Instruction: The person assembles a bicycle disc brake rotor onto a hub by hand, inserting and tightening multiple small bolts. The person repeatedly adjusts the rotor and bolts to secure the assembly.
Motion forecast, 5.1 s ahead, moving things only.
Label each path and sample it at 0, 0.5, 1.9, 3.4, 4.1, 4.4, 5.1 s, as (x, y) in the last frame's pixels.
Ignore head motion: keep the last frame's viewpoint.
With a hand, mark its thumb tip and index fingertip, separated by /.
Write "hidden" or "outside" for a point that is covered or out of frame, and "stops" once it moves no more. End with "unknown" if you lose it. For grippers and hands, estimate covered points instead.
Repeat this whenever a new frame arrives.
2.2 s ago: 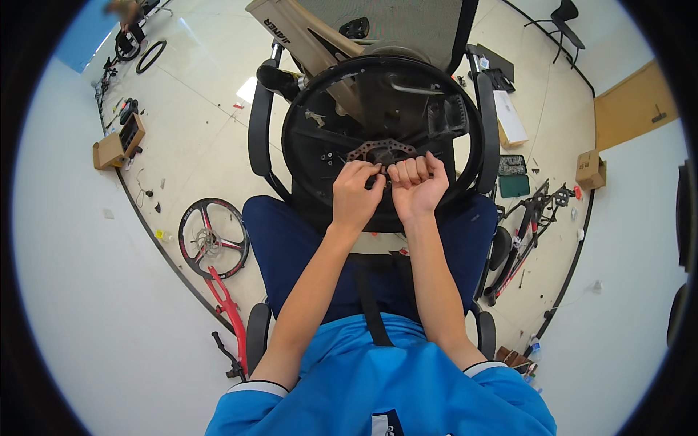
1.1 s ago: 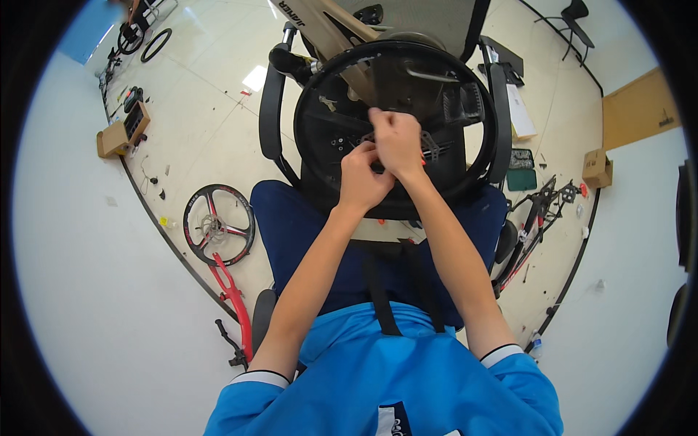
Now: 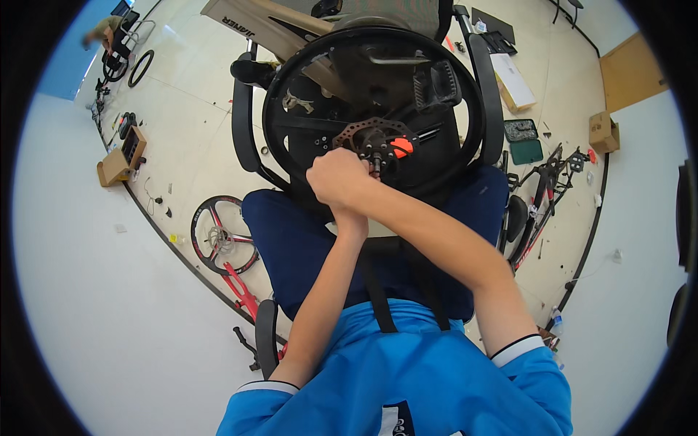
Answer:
small metal hex key: hidden hidden (400, 155) hidden (393, 173) stops
left hand: (357, 165)/(362, 160) (380, 205)/(378, 196) (386, 166)/(386, 156) (390, 162)/(388, 160) (383, 171)/(379, 164) (383, 171)/(382, 165) (398, 182)/(385, 164)
right hand: (319, 190)/(329, 187) (412, 167)/(414, 204) (449, 133)/(444, 161) (433, 109)/(435, 140) (443, 162)/(436, 186) (438, 165)/(435, 187) (439, 142)/(434, 161)

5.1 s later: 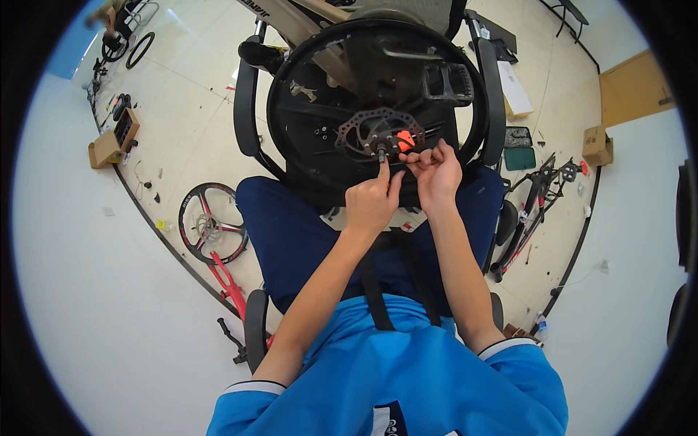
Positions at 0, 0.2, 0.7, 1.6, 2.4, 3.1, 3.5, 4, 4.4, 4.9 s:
small metal hex key: (397, 162) (395, 163) (407, 165) (382, 175) (382, 175) (382, 175) (382, 177) stops
left hand: (398, 176)/(387, 158) (389, 170)/(383, 155) (386, 166)/(388, 159) (369, 168)/(372, 157) (370, 165)/(374, 154) (370, 164)/(372, 154) (376, 166)/(372, 154) (369, 160)/(368, 158) (374, 164)/(374, 165) (373, 162)/(373, 164)
right hand: (442, 140)/(436, 158) (440, 142)/(433, 163) (435, 151)/(421, 161) (392, 189)/(387, 182) (387, 183)/(384, 181) (390, 181)/(384, 183) (389, 182)/(385, 180) (377, 184)/(369, 186) (384, 187)/(375, 189) (382, 187)/(374, 189)

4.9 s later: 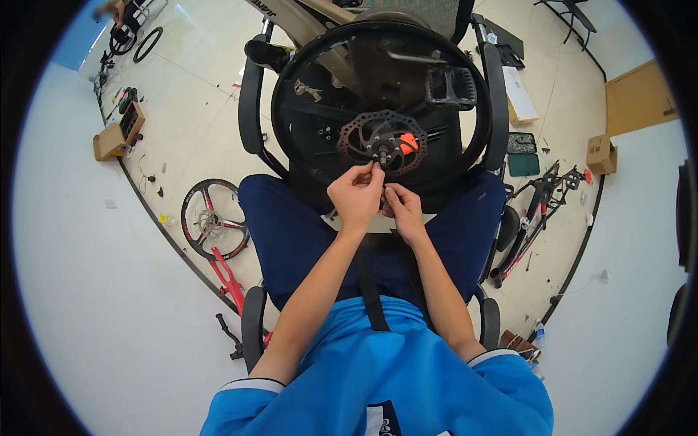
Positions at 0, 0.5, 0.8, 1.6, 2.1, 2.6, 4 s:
left hand: (376, 164)/(376, 165) (378, 164)/(376, 164) (375, 160)/(377, 159) (373, 154)/(377, 157) (374, 153)/(370, 152) (374, 150)/(376, 154) (372, 157)/(373, 159)
right hand: (385, 188)/(376, 191) (382, 183)/(372, 185) (382, 184)/(374, 189) (395, 180)/(390, 180) (377, 179)/(368, 185) (385, 178)/(380, 189) (391, 183)/(386, 189)

